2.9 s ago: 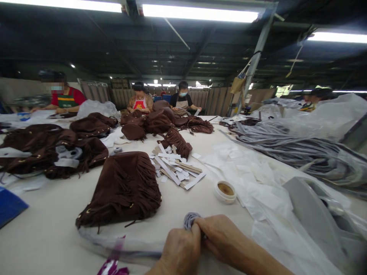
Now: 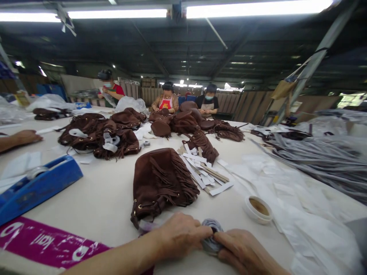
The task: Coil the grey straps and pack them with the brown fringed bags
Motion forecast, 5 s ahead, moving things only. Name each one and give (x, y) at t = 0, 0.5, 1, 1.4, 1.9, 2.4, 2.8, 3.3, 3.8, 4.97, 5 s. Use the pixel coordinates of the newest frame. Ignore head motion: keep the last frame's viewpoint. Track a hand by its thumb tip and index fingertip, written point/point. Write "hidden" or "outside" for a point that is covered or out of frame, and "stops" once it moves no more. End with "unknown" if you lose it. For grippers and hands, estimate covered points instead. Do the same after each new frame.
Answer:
grey strap in clear sleeve: (212, 235) (207, 233) (202, 230) (198, 226) (195, 225) (193, 238) (204, 256) (201, 223) (191, 204) (193, 209) (193, 210)
left hand: (203, 246)/(206, 236) (202, 259)/(204, 251) (197, 250)/(198, 249) (193, 245)/(195, 243) (187, 246)/(190, 243) (170, 239)/(181, 241) (197, 268)/(203, 254) (192, 221)/(202, 213) (188, 197)/(194, 196) (188, 203)/(199, 204) (188, 203)/(199, 204)
right hand: (220, 252)/(220, 251) (217, 260)/(213, 258) (214, 253)/(209, 251) (208, 250)/(205, 243) (205, 249)/(200, 241) (210, 262)/(204, 253) (216, 269)/(216, 274) (203, 214)/(207, 217) (197, 207)/(187, 194) (202, 213)/(187, 200) (201, 214)/(187, 202)

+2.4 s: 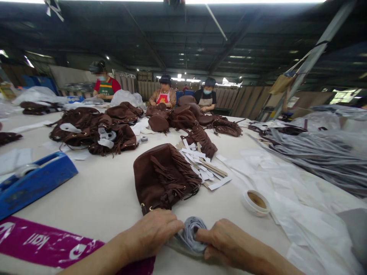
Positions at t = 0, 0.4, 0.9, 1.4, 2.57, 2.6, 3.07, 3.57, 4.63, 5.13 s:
grey strap in clear sleeve: (193, 233) (205, 251) (202, 220) (191, 200) (194, 205) (193, 206) (192, 207) (194, 212) hidden hidden
left hand: (170, 235)/(181, 236) (198, 263)/(204, 249) (194, 219)/(203, 209) (188, 193)/(195, 192) (189, 199)/(200, 200) (188, 200)/(200, 200) (188, 201)/(196, 201) (191, 204)/(194, 205) unknown
right hand: (210, 255)/(204, 246) (217, 264)/(217, 268) (205, 211)/(209, 213) (198, 202)/(187, 190) (203, 209)/(187, 196) (202, 210)/(187, 198) (200, 213)/(185, 194) (203, 212)/(193, 201) (221, 177)/(216, 180) (217, 185)/(211, 185)

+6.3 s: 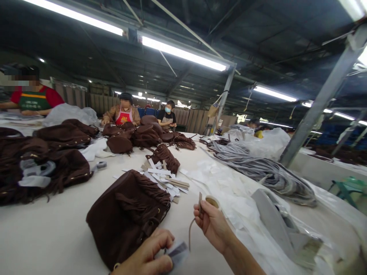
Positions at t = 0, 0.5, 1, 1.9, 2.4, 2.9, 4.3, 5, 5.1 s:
grey strap in clear sleeve: (177, 254) (176, 254) (178, 256) (177, 246) (178, 246) (177, 250) (157, 221) (161, 226) (162, 228)
white and brown paper strip: (198, 210) (181, 226) (185, 226) (189, 221) (187, 221) (183, 219) (197, 236) (176, 240) (176, 240)
left hand: (171, 266)/(169, 260) (168, 273)/(169, 263) outside/(168, 267) (177, 272)/(168, 257) (179, 272)/(170, 259) (180, 270)/(170, 263) (151, 216)/(153, 215) (157, 221)/(158, 222) (158, 223)/(159, 222)
right hand: (199, 198)/(200, 203) (185, 222)/(186, 228) (172, 234)/(171, 236) (179, 222)/(182, 229) (177, 222)/(180, 229) (174, 220)/(179, 230) (202, 235)/(194, 232) (184, 247)/(176, 247) (184, 243)/(180, 254)

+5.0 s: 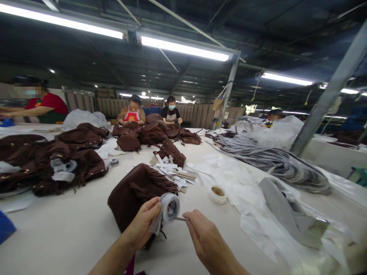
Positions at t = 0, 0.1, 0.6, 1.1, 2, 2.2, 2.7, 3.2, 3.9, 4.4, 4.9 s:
grey strap in clear sleeve: (169, 208) (170, 209) (172, 208) (172, 207) (175, 209) (176, 211) (178, 219) (187, 225) (191, 230) (191, 234) (188, 233)
white and brown paper strip: (183, 219) (183, 219) (183, 215) (200, 231) (200, 229) (200, 230) (205, 247) (201, 253) (198, 259) (199, 265) (195, 233)
left hand: (165, 203)/(167, 205) (166, 204)/(167, 205) (167, 206)/(167, 205) (168, 204)/(168, 202) (171, 204)/(172, 204) (173, 207)/(174, 205) (179, 215)/(177, 219) (182, 232)/(184, 234) (187, 240)/(190, 241) (188, 244)/(191, 243) (186, 248)/(190, 227)
right hand: (189, 225)/(183, 225) (190, 221)/(186, 231) (183, 216)/(188, 231) (183, 211)/(181, 218) (186, 219)/(191, 228) (187, 220)/(190, 229) (186, 226)/(184, 232) (185, 231)/(193, 229) (194, 247)/(193, 217) outside/(194, 254) (198, 242)/(191, 247)

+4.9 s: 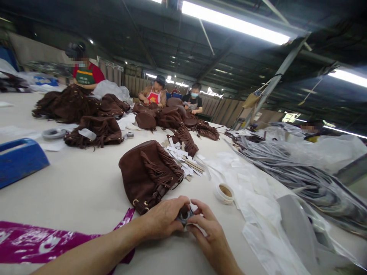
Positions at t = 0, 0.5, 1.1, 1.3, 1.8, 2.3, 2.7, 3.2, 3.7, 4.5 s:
white and brown paper strip: (192, 218) (185, 224) (189, 232) (187, 246) (186, 245) (186, 235) (187, 244) (188, 223) (188, 220) (189, 226)
left hand: (180, 227)/(189, 211) (178, 228)/(187, 186) (180, 228)/(192, 201) (179, 229)/(191, 198) (184, 230)/(189, 225) (185, 230)/(190, 227) stops
right hand: (193, 227)/(185, 228) (188, 219)/(181, 213) (195, 222)/(189, 218) (191, 216)/(186, 213) (194, 217)/(190, 223) outside/(183, 256) (202, 256)/(189, 250) (187, 246)/(182, 246) (192, 224)/(190, 231) (195, 223)/(187, 226)

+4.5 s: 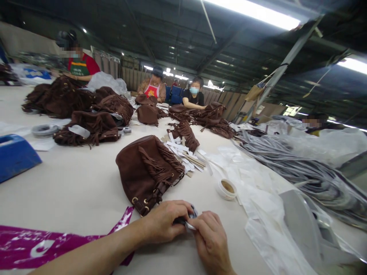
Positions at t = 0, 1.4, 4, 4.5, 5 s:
grey strap in clear sleeve: (189, 216) (189, 207) hidden hidden (182, 203)
white and brown paper strip: (190, 225) (195, 205) hidden hidden (183, 202)
piece of clear tape: hidden hidden (356, 230) outside outside
left hand: (183, 229)/(189, 228) (182, 217)/(195, 210) unknown
right hand: (196, 222)/(189, 226) (192, 196)/(191, 204) (348, 225)/(353, 238) outside (333, 269)/outside

